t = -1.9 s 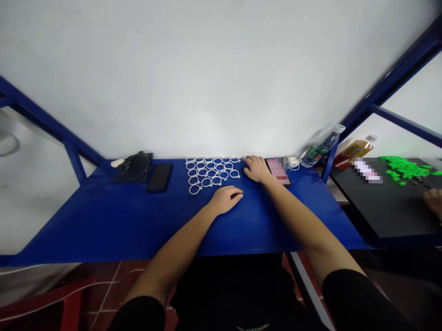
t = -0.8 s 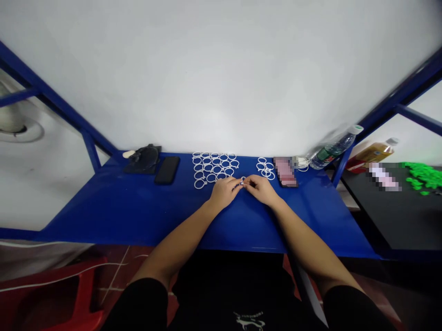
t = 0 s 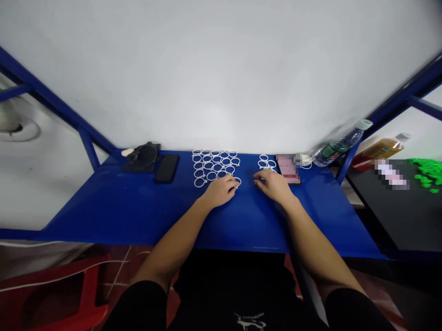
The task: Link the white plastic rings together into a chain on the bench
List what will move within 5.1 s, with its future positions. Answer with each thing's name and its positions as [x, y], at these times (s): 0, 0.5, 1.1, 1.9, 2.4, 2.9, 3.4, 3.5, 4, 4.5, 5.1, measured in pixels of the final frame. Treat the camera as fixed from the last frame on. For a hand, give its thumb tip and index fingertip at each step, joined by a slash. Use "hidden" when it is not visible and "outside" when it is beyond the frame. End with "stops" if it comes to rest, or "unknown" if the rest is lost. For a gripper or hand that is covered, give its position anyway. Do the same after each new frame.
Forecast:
white plastic ring: [236, 182] [239, 180] [262, 175] [264, 181] [264, 181] [264, 181] [263, 180] [262, 179] [262, 177] [260, 173] [260, 172]
white plastic ring: hidden hidden [263, 184] [263, 184] [269, 190] [274, 196] hidden hidden hidden hidden hidden
white plastic ring: hidden hidden [222, 175] [234, 179] [241, 184] [254, 186] [254, 186] [254, 186] [254, 186] [261, 182] [265, 182]
left hand: [235, 188]/[242, 184] [239, 183]/[240, 181] [221, 176]/[221, 172] [235, 179]/[239, 177] [242, 182]/[245, 180] [242, 188]/[245, 183] [195, 161]/[193, 159] [200, 167]/[196, 163] [216, 179]/[214, 178] [217, 180]/[215, 180] [218, 177]/[218, 181]
right hand: [256, 182]/[253, 179] [245, 184]/[239, 183] [265, 176]/[261, 175] [243, 185]/[239, 180] [247, 183]/[245, 181] [269, 194]/[272, 190] [252, 193]/[258, 182] [254, 192]/[258, 179] [256, 182]/[259, 175] [260, 179]/[254, 177] [260, 176]/[257, 171]

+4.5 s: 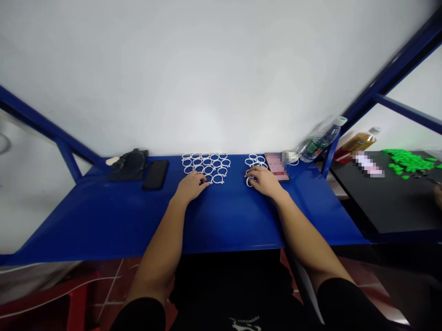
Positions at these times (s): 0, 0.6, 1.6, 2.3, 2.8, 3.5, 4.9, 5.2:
white plastic ring: hidden hidden [208, 179] [229, 185] [236, 185] [260, 192] hidden hidden
white plastic ring: [218, 179] [218, 179] [218, 179] [218, 179] [218, 179] [219, 184] [237, 194] [242, 197]
left hand: [208, 183]/[206, 183] [209, 180]/[209, 183] [215, 181]/[213, 176] [230, 184]/[231, 183] [235, 187]/[237, 186] [222, 183]/[222, 181] [232, 183]/[233, 184] [233, 183]/[233, 180]
right hand: [250, 179]/[245, 176] [250, 175]/[247, 170] [250, 184]/[247, 186] [230, 188]/[227, 186] [237, 185]/[235, 185] [267, 202]/[263, 195] [236, 184]/[232, 183] [239, 182]/[236, 181]

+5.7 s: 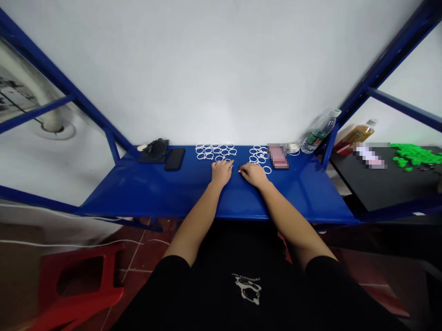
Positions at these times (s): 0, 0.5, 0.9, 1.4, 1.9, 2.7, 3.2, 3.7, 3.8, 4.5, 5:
white plastic ring: [229, 161] [238, 169] [238, 169] [242, 164] [242, 152] stops
white plastic ring: hidden hidden hidden hidden hidden hidden hidden [230, 150] [230, 152] [235, 164] [243, 162]
left hand: [231, 167]/[234, 162] [236, 167]/[238, 167] [237, 166]/[238, 167] [234, 166]/[236, 166] [238, 170]/[238, 170] [243, 162]/[246, 160] [244, 158]/[248, 157] [231, 156]/[231, 154] [231, 156]/[231, 157] [239, 167]/[239, 162] [243, 159]/[244, 159]
right hand: [241, 172]/[239, 171] [240, 167]/[236, 165] [240, 167]/[237, 166] [248, 161]/[245, 159] [240, 170]/[238, 164] [245, 165]/[242, 161] [243, 165]/[241, 161] [239, 168]/[237, 164] [240, 167]/[237, 163] [244, 161]/[242, 157] [244, 160]/[242, 161]

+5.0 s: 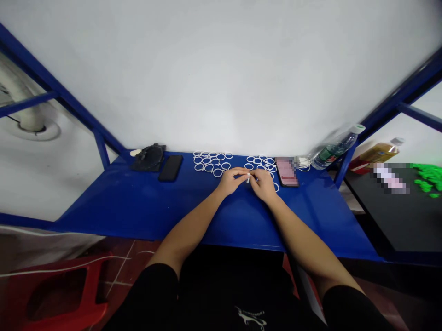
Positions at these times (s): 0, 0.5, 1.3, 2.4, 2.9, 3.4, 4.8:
white plastic ring: [227, 166] [227, 166] [227, 166] [236, 171] [247, 180] stops
left hand: [249, 175]/[250, 174] [246, 174]/[249, 175] [233, 173]/[234, 169] [239, 171]/[241, 171] [246, 175]/[247, 176] [248, 175]/[249, 176] [249, 187]/[248, 187]

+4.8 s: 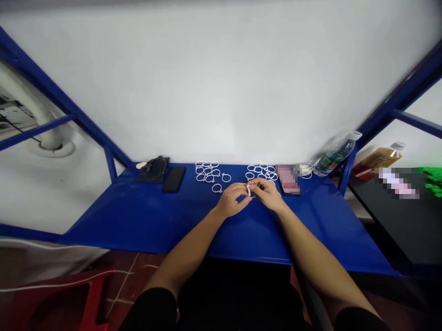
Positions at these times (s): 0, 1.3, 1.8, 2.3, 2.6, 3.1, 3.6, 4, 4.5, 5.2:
white plastic ring: [227, 177] [229, 175] [241, 183] [243, 191] [239, 185] [239, 181] stops
white plastic ring: [217, 188] [217, 188] [217, 188] [217, 188] hidden hidden hidden [226, 189] [241, 187] [240, 186]
left hand: [250, 196]/[249, 196] [233, 185]/[230, 178] [241, 188]/[241, 186] [247, 195]/[245, 192] [242, 188]/[243, 187] [243, 192]/[242, 187] [240, 190]/[240, 183] [231, 189]/[232, 186] [242, 189]/[244, 188] [240, 188]/[244, 187]
right hand: [249, 185]/[247, 186] [254, 188]/[251, 190] [253, 183]/[250, 178] [244, 192]/[241, 192] [246, 189]/[241, 189] [248, 189]/[243, 188] [247, 189]/[243, 188] [248, 188]/[244, 187] [246, 190]/[241, 188] [250, 186]/[247, 186]

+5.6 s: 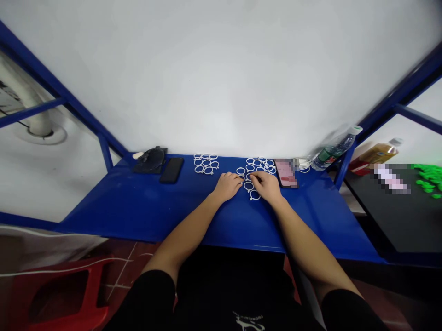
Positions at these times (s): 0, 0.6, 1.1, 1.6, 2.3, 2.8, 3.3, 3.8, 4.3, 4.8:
white plastic ring: [240, 171] [243, 162] stops
white plastic ring: [241, 178] [241, 168] stops
white plastic ring: [215, 165] [215, 165] [215, 165] [215, 168] [236, 172] [240, 179] [235, 175] [241, 176] stops
left hand: [241, 184]/[245, 182] [242, 171]/[242, 171] [240, 171]/[241, 166] [215, 171]/[216, 171] [239, 176]/[236, 177] [244, 183]/[242, 183] [238, 179]/[239, 178] [243, 183]/[244, 176] [233, 173]/[229, 165] [217, 172]/[219, 168]

